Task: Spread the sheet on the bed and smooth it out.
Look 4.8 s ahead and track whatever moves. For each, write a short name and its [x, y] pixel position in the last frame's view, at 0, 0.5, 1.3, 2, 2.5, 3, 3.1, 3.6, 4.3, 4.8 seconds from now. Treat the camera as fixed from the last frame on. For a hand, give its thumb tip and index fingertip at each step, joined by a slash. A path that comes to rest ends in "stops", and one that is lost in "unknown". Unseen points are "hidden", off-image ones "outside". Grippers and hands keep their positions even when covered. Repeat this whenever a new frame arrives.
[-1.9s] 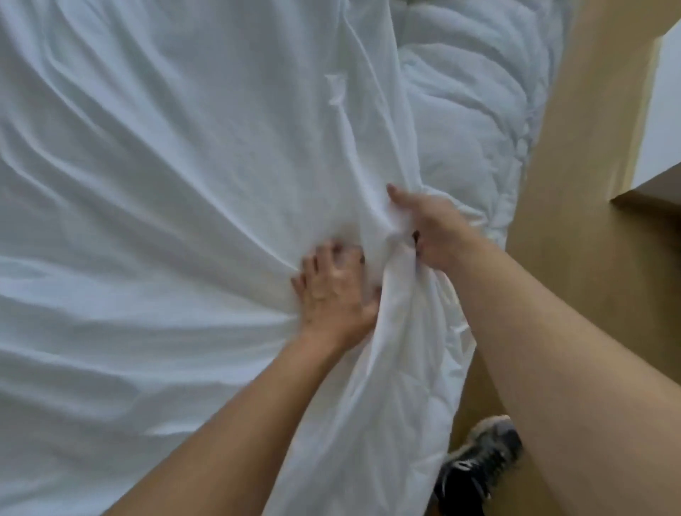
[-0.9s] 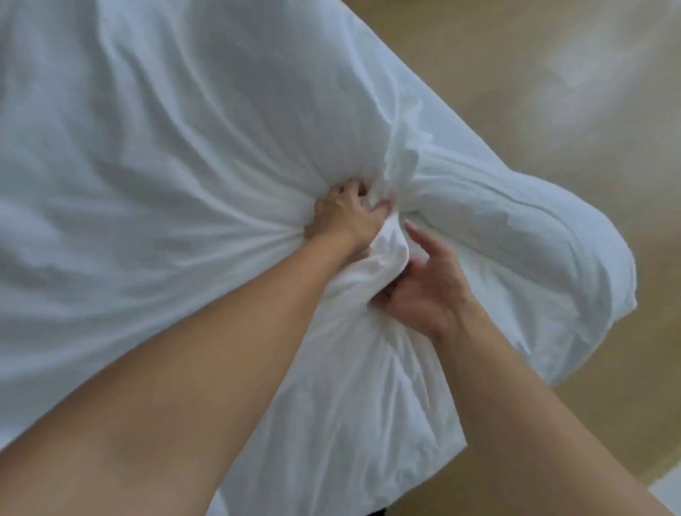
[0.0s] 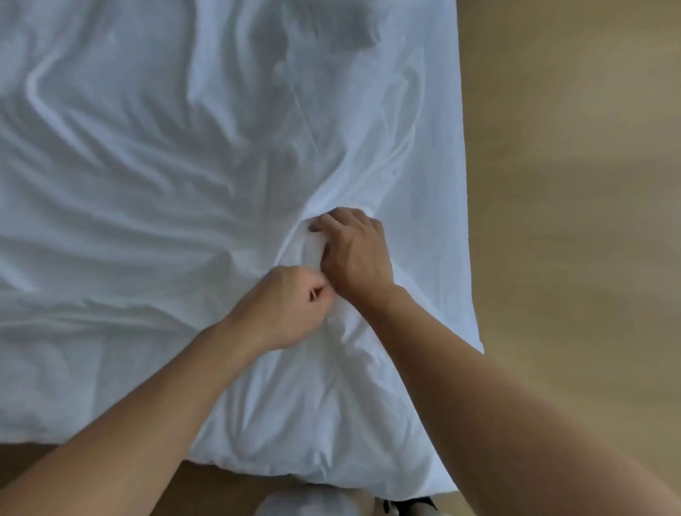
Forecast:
white sheet (duvet cover): [202, 160] [169, 129] [229, 80] [177, 107] [215, 147] [200, 131] [189, 125] [162, 139] [236, 188] [190, 150]
left hand: [328, 287]/[317, 306] [285, 213]/[281, 222] [314, 201]/[328, 212] [337, 403]/[363, 397] [404, 310]/[394, 295] [361, 250]/[404, 271] [350, 240]/[402, 262] [401, 456]/[410, 424] [475, 310]/[470, 307] [440, 406]/[457, 354]
right hand: [332, 247]/[318, 230] [333, 225]/[356, 226] [303, 179]/[322, 170] [305, 113]/[335, 90] [314, 250]/[302, 216] [285, 212]/[311, 182] [291, 204]/[310, 173] [313, 165]/[309, 123] [360, 269]/[335, 250] [370, 182]/[341, 168]

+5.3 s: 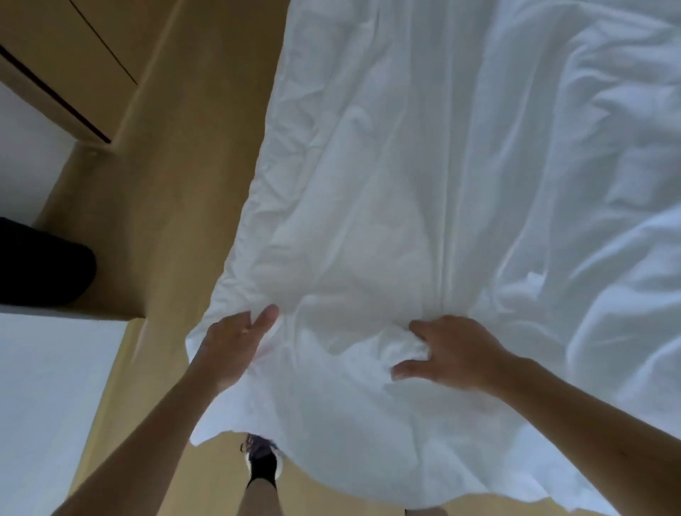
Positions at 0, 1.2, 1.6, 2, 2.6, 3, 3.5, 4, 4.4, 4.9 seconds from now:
white sheet (duvet cover): [490, 202] [498, 169] [484, 106] [455, 100] [513, 43] [481, 3] outside outside outside outside
left hand: [270, 299]/[258, 342] [283, 207]/[262, 212] [255, 192]/[248, 197] [256, 145]/[256, 148] [326, 32]/[324, 41] outside/[332, 1] outside outside outside outside
right hand: [392, 377]/[418, 347] [342, 300]/[381, 256] [341, 177]/[375, 186] [308, 166]/[366, 131] [314, 158]/[379, 116] outside/[365, 3] outside outside outside outside

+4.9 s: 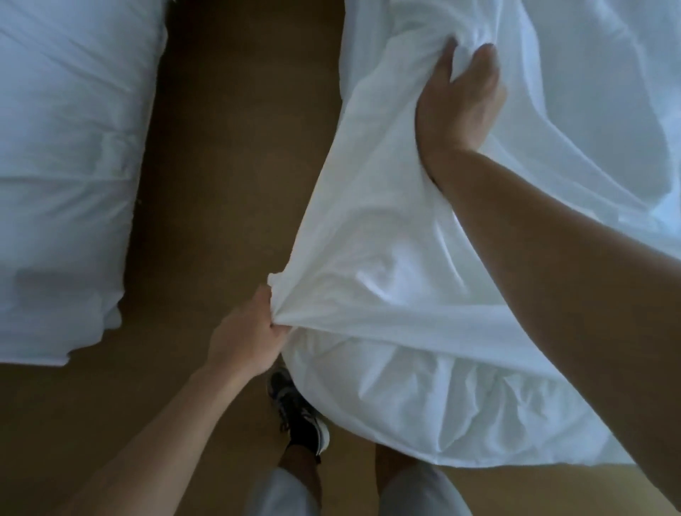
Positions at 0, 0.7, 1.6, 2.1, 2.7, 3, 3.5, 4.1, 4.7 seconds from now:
white sheet (duvet cover): [564, 138] [498, 188] [495, 275] [505, 314] outside hidden hidden hidden outside
white quilted duvet: [436, 404] [436, 404] [474, 413] [474, 423] outside outside outside outside outside
left hand: [295, 310]/[285, 302] [314, 336]/[312, 320] [300, 347]/[300, 367] [301, 368]/[310, 384] [346, 465]/[367, 452] outside [602, 499]/[568, 457] outside [597, 210]/[572, 194]
right hand: [465, 36]/[461, 67] [408, 130]/[423, 142] [361, 359]/[360, 332] [339, 380]/[363, 360] outside outside unknown

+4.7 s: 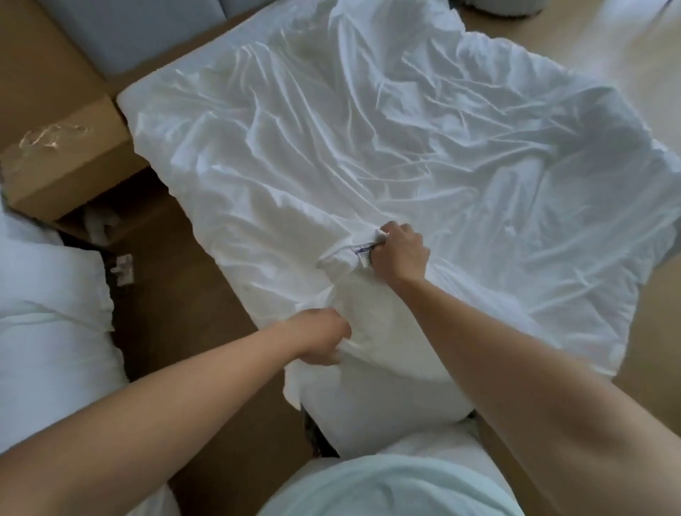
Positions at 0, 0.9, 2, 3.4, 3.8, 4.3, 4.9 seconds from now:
white sheet (duvet cover): [394, 170] [404, 151] [352, 151] [345, 127] [340, 127] [346, 126] [353, 131]
white quilted duvet: [638, 277] outside [660, 215] [610, 192] [605, 188] [610, 189] [618, 191]
left hand: [342, 352]/[339, 342] [326, 282]/[331, 280] [335, 291]/[328, 278] [367, 271]/[351, 292] [318, 287]/[339, 294] [328, 292]/[350, 298] [344, 297]/[362, 301]
right hand: [385, 246]/[380, 237] [349, 280]/[342, 273] [367, 264]/[366, 267] [337, 282]/[339, 286] [350, 297]/[344, 286] [358, 281]/[358, 289] [350, 305]/[357, 295]

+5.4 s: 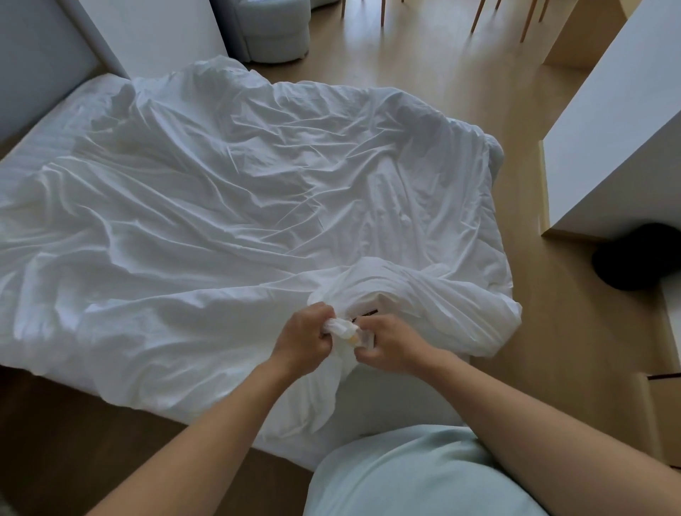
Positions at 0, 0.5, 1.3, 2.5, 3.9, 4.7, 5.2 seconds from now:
white sheet (duvet cover): [271, 202] [273, 210] [276, 206] [289, 250] [331, 371] [344, 333] [340, 339]
white quilted duvet: [495, 160] [494, 160] [499, 156] [571, 223] [644, 307] [668, 290] outside
left hand: [326, 329]/[327, 332] [319, 339]/[305, 329] [323, 332]/[329, 325] [368, 451]/[372, 422] outside [374, 509]/[380, 490] [352, 469]/[364, 446]
right hand: [357, 347]/[363, 346] [344, 310]/[352, 317] [351, 310]/[359, 302] [377, 447]/[394, 444] [472, 491]/[439, 510] [439, 454]/[421, 444] [425, 454]/[417, 425]

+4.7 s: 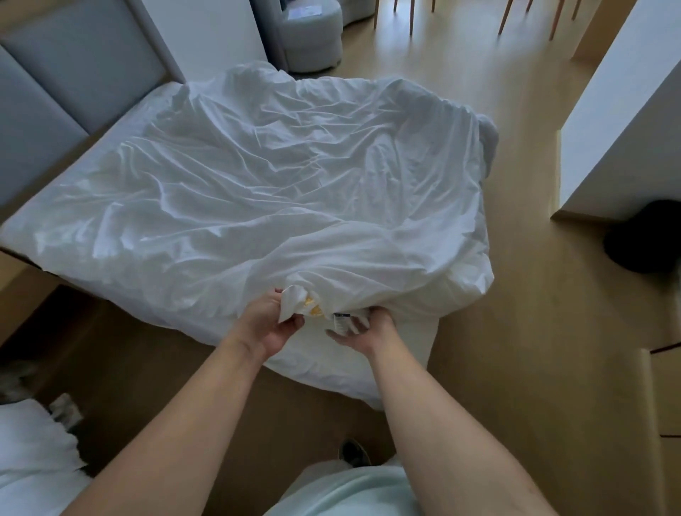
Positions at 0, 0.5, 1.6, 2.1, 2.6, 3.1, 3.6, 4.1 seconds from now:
white sheet (duvet cover): [287, 191] [275, 179] [279, 121] [277, 108] [330, 109] [345, 148] [337, 178] [339, 195]
left hand: [298, 303]/[302, 289] [276, 255]/[282, 237] [232, 119]/[235, 102] [213, 74]/[210, 57] [252, 125]/[258, 113] [260, 227]/[259, 230] [313, 298]/[310, 296] [367, 247]/[346, 241]
right hand: [363, 302]/[354, 301] [343, 286]/[342, 271] [348, 228]/[357, 246] [335, 245]/[345, 238] [382, 228]/[391, 219] [417, 273]/[413, 278] [421, 224]/[415, 227] [384, 214]/[379, 212]

